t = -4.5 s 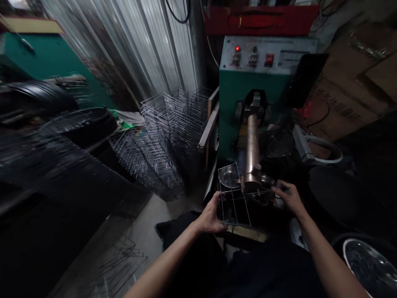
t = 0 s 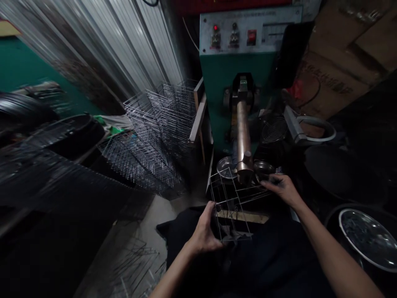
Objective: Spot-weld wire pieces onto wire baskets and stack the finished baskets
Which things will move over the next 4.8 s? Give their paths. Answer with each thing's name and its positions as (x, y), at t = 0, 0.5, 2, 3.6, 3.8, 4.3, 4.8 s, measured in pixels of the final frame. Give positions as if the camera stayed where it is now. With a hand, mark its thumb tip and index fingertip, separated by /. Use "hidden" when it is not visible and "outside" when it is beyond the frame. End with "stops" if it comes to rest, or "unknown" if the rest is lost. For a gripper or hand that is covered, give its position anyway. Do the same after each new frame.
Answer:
wire basket with arched back: (233, 204) (236, 197) (238, 196) (228, 218) (235, 219) (232, 207) (237, 201)
short straight wire piece: (256, 186) (255, 183) (259, 179) hidden hidden hidden hidden
left hand: (227, 240)/(220, 205) (228, 233)/(219, 197) (231, 223)/(226, 197) (217, 267)/(211, 207) (223, 263)/(214, 205) (225, 239)/(216, 202) (229, 234)/(221, 196)
right hand: (261, 181)/(274, 188) (262, 177)/(274, 183) (277, 173)/(281, 181) (270, 211)/(274, 206) (273, 209)/(277, 209) (265, 188)/(266, 194) (260, 181)/(269, 187)

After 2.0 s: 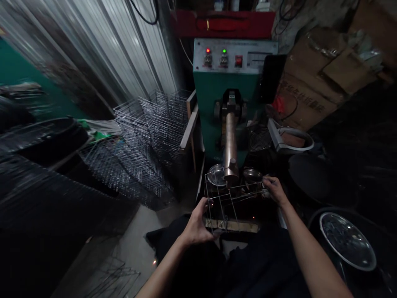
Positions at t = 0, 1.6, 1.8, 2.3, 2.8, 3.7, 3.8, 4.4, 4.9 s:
wire basket with arched back: (226, 203) (217, 226) (224, 226) (221, 214) (225, 207) (226, 205) stops
left hand: (219, 230)/(215, 203) (203, 278)/(200, 215) (210, 274)/(203, 213) (213, 248)/(204, 209) (217, 242)/(210, 203) (217, 239)/(208, 198) stops
right hand: (262, 179)/(267, 187) (258, 217)/(261, 212) (260, 215)/(264, 215) (252, 193)/(253, 200) (247, 187)/(255, 192) (248, 183)/(255, 188) (248, 183)/(255, 188) (253, 184)/(257, 185) (252, 188)/(258, 191)

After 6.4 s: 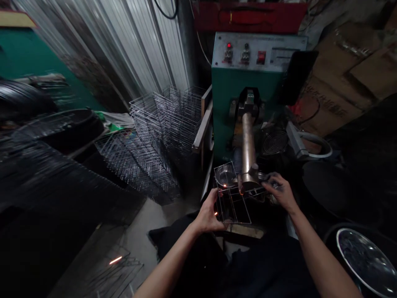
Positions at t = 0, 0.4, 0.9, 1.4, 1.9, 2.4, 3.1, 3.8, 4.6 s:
wire basket with arched back: (236, 195) (237, 195) (243, 249) outside outside outside outside outside outside
left hand: (228, 223)/(223, 189) (228, 223)/(223, 189) (216, 289)/(208, 249) unknown
right hand: (263, 184)/(268, 188) (263, 184)/(268, 189) (296, 216)/(291, 201) (269, 225)/(262, 226) (264, 225)/(259, 221) (261, 213)/(256, 214) (256, 199)/(253, 200) (256, 199)/(251, 199) (271, 225)/(265, 221)

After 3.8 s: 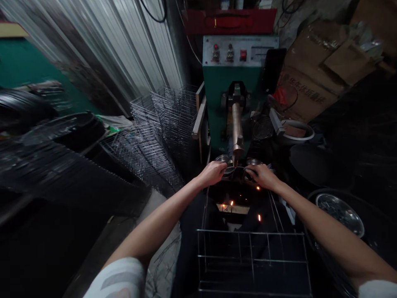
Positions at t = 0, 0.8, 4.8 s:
wire basket with arched back: (249, 240) (245, 247) (217, 195)
left hand: (225, 170)/(225, 175) (215, 184)/(214, 182) (212, 230)/(203, 194)
right hand: (246, 171)/(242, 172) (256, 184)/(254, 186) unknown

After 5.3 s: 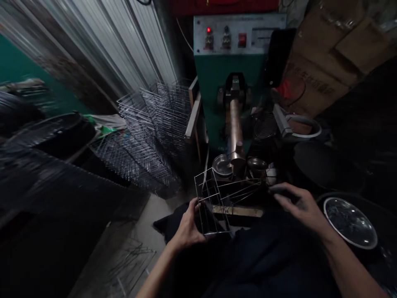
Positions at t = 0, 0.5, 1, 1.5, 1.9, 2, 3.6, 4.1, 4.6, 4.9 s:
wire basket with arched back: (218, 201) (215, 198) (211, 196) (209, 194) (209, 193) (209, 194) (212, 187) (208, 190) (205, 179) (206, 187)
left hand: (212, 234)/(202, 198) (207, 231)/(198, 196) (205, 228)/(197, 195) (205, 224)/(196, 194) (202, 220)/(194, 191) (202, 221)/(194, 191) (202, 222)/(197, 185) (198, 244)/(196, 194) (195, 221)/(180, 180) (197, 227)/(182, 183)
right hand: (274, 195)/(270, 191) (248, 187)/(237, 184) (244, 185)/(235, 182) (244, 183)/(233, 180) (241, 180)/(233, 178) (241, 180)/(234, 178) unknown

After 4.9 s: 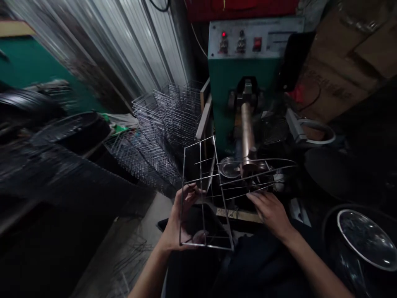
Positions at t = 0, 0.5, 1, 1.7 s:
wire basket with arched back: (216, 190) (210, 194) (206, 191) (203, 182)
left hand: (207, 232)/(194, 186) (202, 231)/(187, 183) (199, 230)/(184, 179) (196, 223)/(183, 173)
right hand: (257, 201)/(245, 195) (253, 195)/(241, 191) (255, 192)/(241, 188) (253, 188)/(241, 185)

